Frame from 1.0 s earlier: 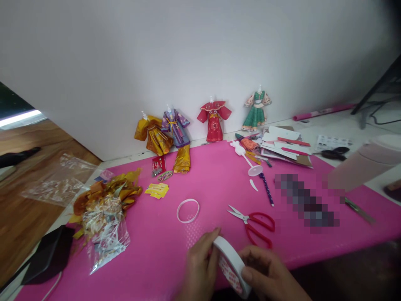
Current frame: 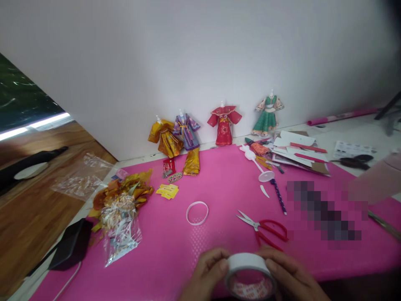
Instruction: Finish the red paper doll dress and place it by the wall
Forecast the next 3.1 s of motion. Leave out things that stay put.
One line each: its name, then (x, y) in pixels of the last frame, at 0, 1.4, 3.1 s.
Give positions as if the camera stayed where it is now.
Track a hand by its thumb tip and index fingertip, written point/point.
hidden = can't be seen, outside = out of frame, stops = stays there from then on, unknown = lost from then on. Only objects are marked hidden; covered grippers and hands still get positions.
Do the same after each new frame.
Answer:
white tape roll: (249, 277) (245, 275) (234, 261)
left hand: (229, 262)/(232, 269) (237, 280)/(242, 286) (226, 275)/(228, 272)
right hand: (262, 261)/(251, 268) (256, 257)/(250, 252) (245, 244)/(241, 239)

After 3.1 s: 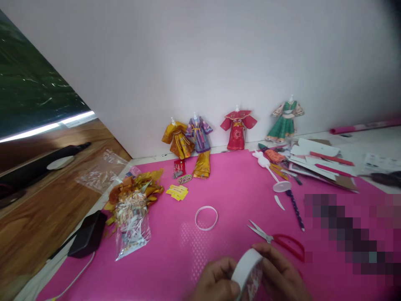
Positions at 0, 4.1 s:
left hand: (240, 290)/(241, 287) (196, 114)/(193, 114)

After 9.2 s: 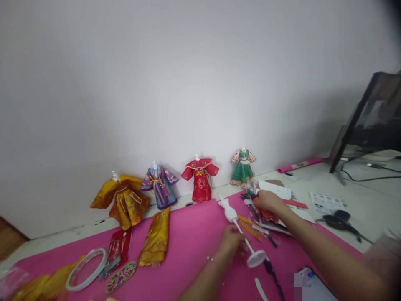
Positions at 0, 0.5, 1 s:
bare white miniature mannequin: (239, 228) (241, 211) (235, 169)
orange and green doll dress: (262, 209) (265, 223) (265, 223)
left hand: (245, 230)/(245, 232) (245, 228)/(244, 219) (230, 247)/(227, 223)
right hand: (254, 200)/(257, 201) (235, 202)/(240, 202) (230, 172)/(233, 167)

